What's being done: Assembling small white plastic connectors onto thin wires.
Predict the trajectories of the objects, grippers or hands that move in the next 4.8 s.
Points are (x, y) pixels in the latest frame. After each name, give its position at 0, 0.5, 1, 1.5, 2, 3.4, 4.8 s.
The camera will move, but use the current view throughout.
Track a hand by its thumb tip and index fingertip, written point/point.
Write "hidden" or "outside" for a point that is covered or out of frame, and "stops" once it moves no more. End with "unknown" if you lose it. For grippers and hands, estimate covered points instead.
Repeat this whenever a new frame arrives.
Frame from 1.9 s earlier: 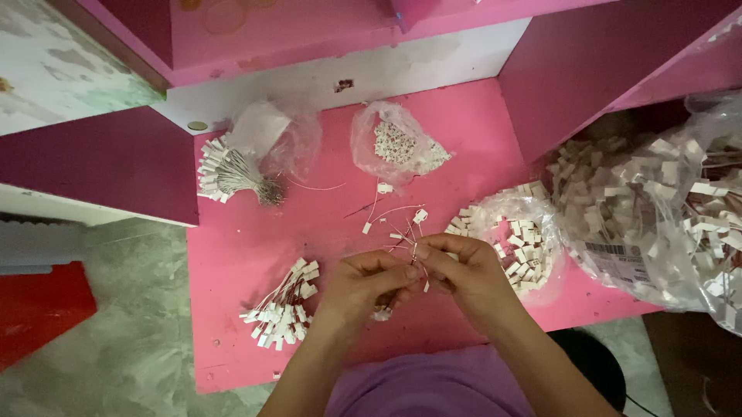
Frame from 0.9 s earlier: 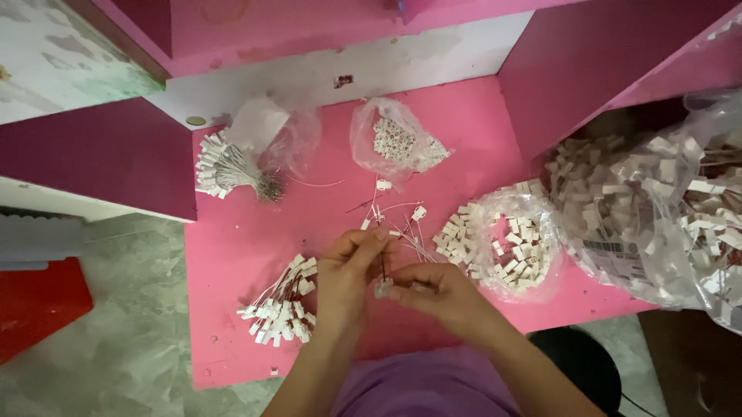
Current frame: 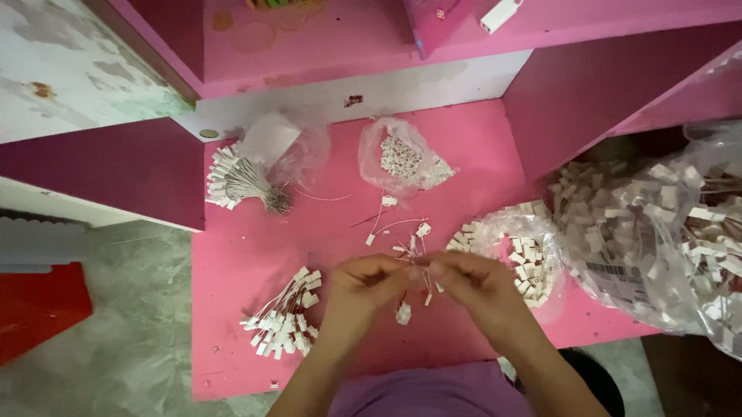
red wire pair with white plug: (406, 294) (406, 284) (397, 313) (384, 308) (386, 314) (406, 289) (417, 289)
white rectangular connector housing: hidden hidden hidden (438, 267) (439, 276) (426, 283) (436, 285)
left hand: (411, 274)/(413, 276) (425, 282)/(422, 287) (415, 287)/(418, 289) (399, 279)/(401, 282) (405, 291)/(402, 296) (413, 295)/(415, 302) (422, 262)/(428, 246)
right hand: (430, 277)/(417, 273) (439, 252)/(430, 270) (432, 260)/(415, 264) (450, 257)/(419, 243) (441, 268)/(431, 248) (432, 264)/(421, 281) (441, 269)/(432, 283)

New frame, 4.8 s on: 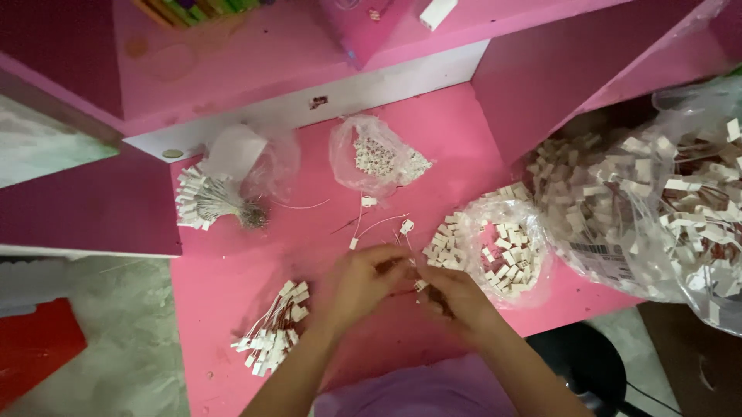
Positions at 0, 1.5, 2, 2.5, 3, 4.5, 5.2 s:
red wire pair with white plug: (401, 291) hidden hidden (393, 321) (373, 306) (430, 295) (395, 330)
white rectangular connector housing: (421, 284) (412, 286) (411, 287) (412, 300) (392, 294) (443, 283) (406, 317)
white wire pair with white plug: (376, 224) (376, 224) (376, 224) (377, 222) (388, 250) (418, 241) (377, 258)
left hand: (403, 263)/(408, 246) (402, 299)/(402, 282) (402, 298)/(401, 287) (361, 236)/(349, 228) (371, 261)/(374, 256) (418, 248)/(426, 243) (373, 214)/(383, 209)
right hand: (425, 267)/(417, 281) (421, 265)/(427, 285) (417, 271)/(425, 286) (407, 279)/(416, 296) (384, 276)/(380, 284) (429, 271)/(426, 276) (395, 299)/(397, 302)

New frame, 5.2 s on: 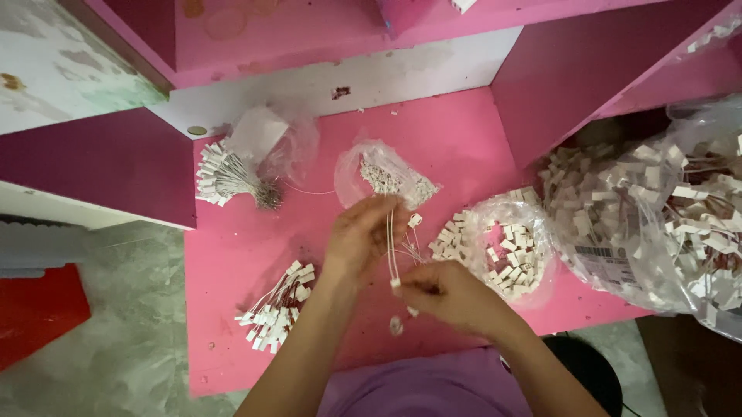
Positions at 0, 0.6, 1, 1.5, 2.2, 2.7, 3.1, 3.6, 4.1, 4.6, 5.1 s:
red wire pair with white plug: (401, 321) (413, 295) (427, 295) (424, 287) hidden hidden hidden hidden hidden hidden (404, 263)
white rectangular connector housing: (413, 309) (434, 278) (436, 279) (434, 275) (435, 275) (435, 271) (433, 269) (419, 272) (416, 269) (415, 261) (428, 260)
white wire pair with white plug: (391, 247) (380, 322) (385, 316) (390, 304) (411, 289) (410, 282) (410, 283) hidden hidden hidden (388, 271)
left hand: (390, 205)/(399, 202) (410, 275)/(419, 281) (407, 279)/(421, 290) (415, 273)/(423, 281) (405, 287)/(406, 298) (406, 288)/(402, 297) (405, 290)/(397, 297) (409, 279)/(406, 288) (404, 274)/(404, 286) (406, 270)/(403, 267) (375, 193)/(371, 190)
right hand: (404, 290)/(405, 294) (434, 259)/(426, 259) (430, 259)/(424, 265) (429, 254)/(424, 258) (441, 247)/(430, 268) (439, 248)/(428, 266) (437, 245)/(429, 265) (421, 257)/(415, 270) (419, 253)/(413, 270) (422, 243)/(416, 272) (434, 242)/(427, 258)

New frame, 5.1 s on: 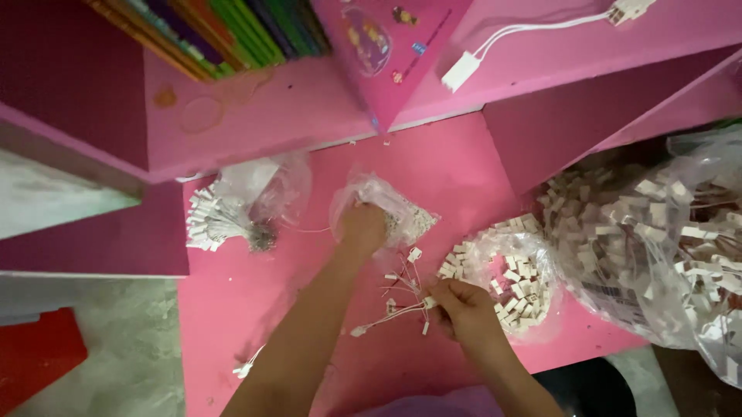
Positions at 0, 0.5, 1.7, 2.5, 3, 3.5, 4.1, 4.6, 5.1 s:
red wire pair with white plug: (405, 307) (398, 293) (395, 321) (393, 327) (393, 337) (398, 332) (394, 339) stops
white rectangular connector housing: (429, 302) (418, 288) (420, 320) (421, 329) (422, 331) (433, 326) (429, 342) stops
white wire pair with white plug: (388, 317) (386, 295) (386, 331) hidden hidden (392, 339) hidden hidden hidden
left hand: (373, 222)/(369, 219) (400, 243)/(397, 236) (412, 338)/(408, 319) (409, 346)/(406, 329) (416, 350)/(412, 331) (353, 313)/(354, 299) (409, 354)/(406, 344) (409, 353)/(408, 345) (412, 355)/(412, 352)
right hand: (435, 284)/(428, 300) (421, 269)/(412, 278) (434, 300)/(425, 310) (436, 309)/(434, 319) (431, 313)/(435, 325) (440, 305)/(448, 325) (434, 310)/(438, 334) (430, 307)/(434, 331) (435, 309)/(428, 326)

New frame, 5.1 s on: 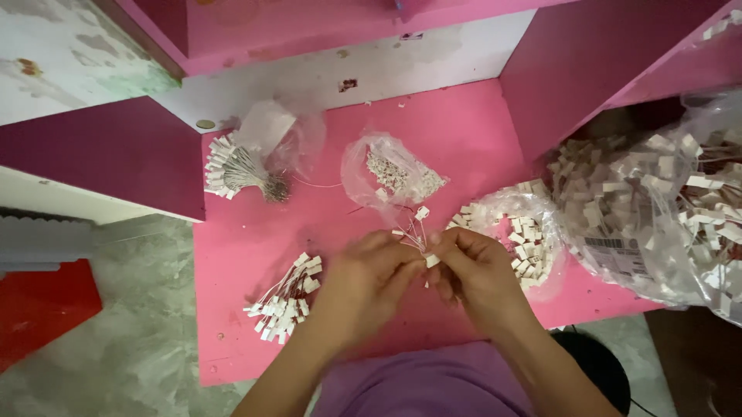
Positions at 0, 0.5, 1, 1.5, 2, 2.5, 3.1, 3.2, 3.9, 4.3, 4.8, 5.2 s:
red wire pair with white plug: (396, 275) (396, 275) (398, 290) (400, 305) (395, 289) (375, 264) (378, 285) (376, 289) (302, 287) stops
white rectangular connector housing: (432, 261) (420, 263) (419, 269) (417, 275) (416, 269) (410, 258) (407, 273) (401, 283) (354, 284) (326, 285) stops
white wire pair with white plug: hidden (393, 272) (388, 291) (384, 311) (389, 290) hidden hidden hidden hidden hidden hidden hidden
red wire pair with white plug: (414, 225) (414, 225) (414, 225) (414, 225) (414, 225) (414, 225) (414, 225) (414, 225) (414, 225) (417, 221) (437, 235) (438, 229)
left hand: (415, 267)/(416, 263) (402, 246)/(406, 244) (349, 203)/(402, 201) (397, 252)/(408, 242) (404, 251)/(401, 237) (398, 264)/(400, 246) (403, 283)/(402, 268) (397, 293)/(397, 282) (373, 254)/(369, 246) (415, 224)/(408, 222) (437, 250)/(438, 225) (409, 253)/(410, 246)
right hand: (439, 235)/(431, 254) (432, 240)/(425, 251) (395, 263)/(395, 251) (410, 255)/(402, 259) (418, 248)/(406, 253) (421, 242)/(413, 252) (415, 259)/(422, 270) (415, 264)/(420, 275) (498, 242)/(507, 241) (455, 246)/(448, 236) (438, 240)/(438, 250) (467, 239)/(471, 252)

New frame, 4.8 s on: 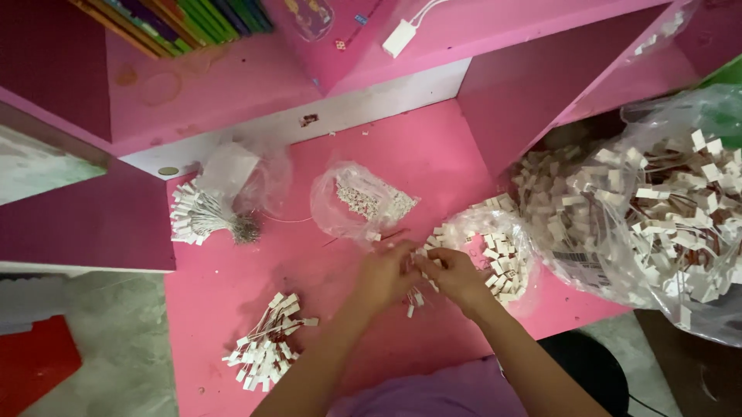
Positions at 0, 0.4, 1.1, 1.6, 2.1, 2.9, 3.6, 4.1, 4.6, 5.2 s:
red wire pair with white plug: (410, 263) (408, 260) (396, 280) (383, 307) (380, 331) (354, 336) (352, 346) (347, 344) (348, 339) (375, 308)
left hand: (417, 271)/(416, 246) (390, 277)/(391, 268) (406, 278)/(413, 280) (394, 273)/(400, 271) (413, 292)/(410, 303) (387, 296)/(395, 305) (392, 309)/(395, 320) (389, 308)/(396, 319) (396, 304)/(401, 315) (390, 304)/(387, 316)
right hand: (418, 261)/(420, 269) (444, 259)/(450, 271) (427, 293)/(426, 300) (428, 286)/(415, 281) (418, 271)/(413, 274) (428, 286)/(410, 259) (429, 299)/(421, 281) (428, 306)/(415, 284) (418, 308)/(406, 292) (412, 309)/(400, 290)

